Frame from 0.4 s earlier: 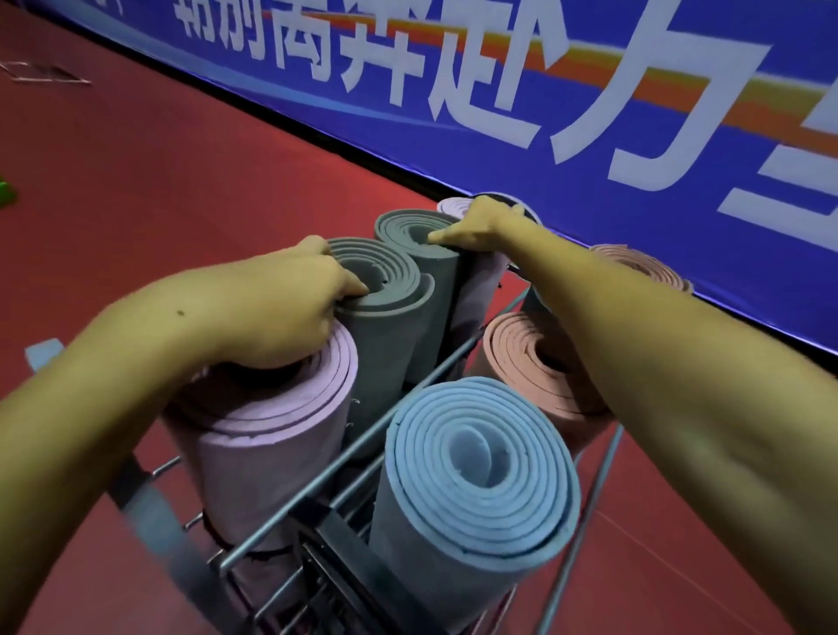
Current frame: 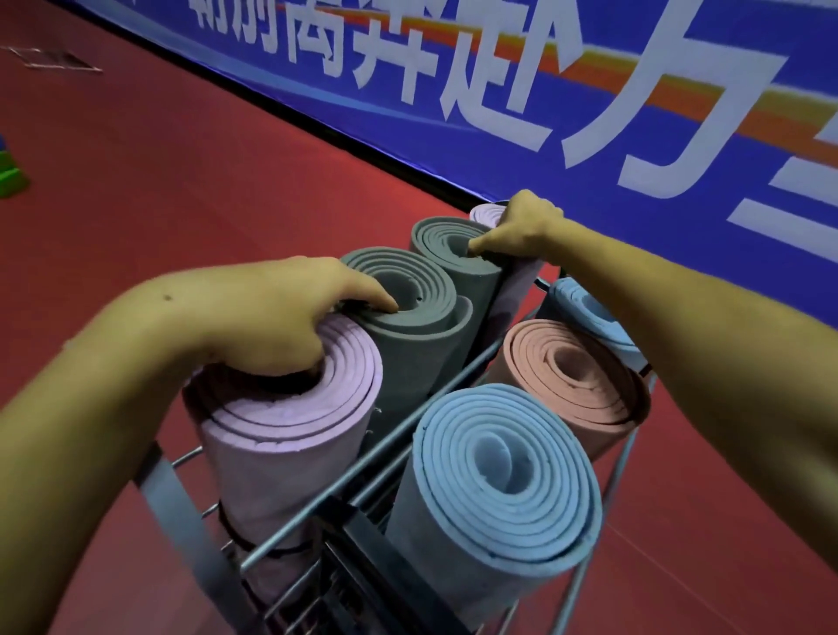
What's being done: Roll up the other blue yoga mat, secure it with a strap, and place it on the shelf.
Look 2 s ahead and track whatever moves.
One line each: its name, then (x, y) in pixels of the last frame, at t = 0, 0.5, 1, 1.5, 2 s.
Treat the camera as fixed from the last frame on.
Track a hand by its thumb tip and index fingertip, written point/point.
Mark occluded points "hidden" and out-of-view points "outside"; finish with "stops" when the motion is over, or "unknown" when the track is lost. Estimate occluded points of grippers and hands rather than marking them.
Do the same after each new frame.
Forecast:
rolled lilac yoga mat: (281, 452) (267, 439) (247, 438) stops
rolled dark green yoga mat: (403, 347) (381, 344) stops
left hand: (304, 338)/(402, 303) (284, 324)/(385, 278) (632, 477)/(567, 359) (616, 460)/(560, 378) (746, 475)/(653, 413)
right hand: (459, 244)/(508, 233) (486, 228)/(510, 234) (596, 326)/(584, 281) (595, 319)/(574, 306) (667, 456)/(635, 390)

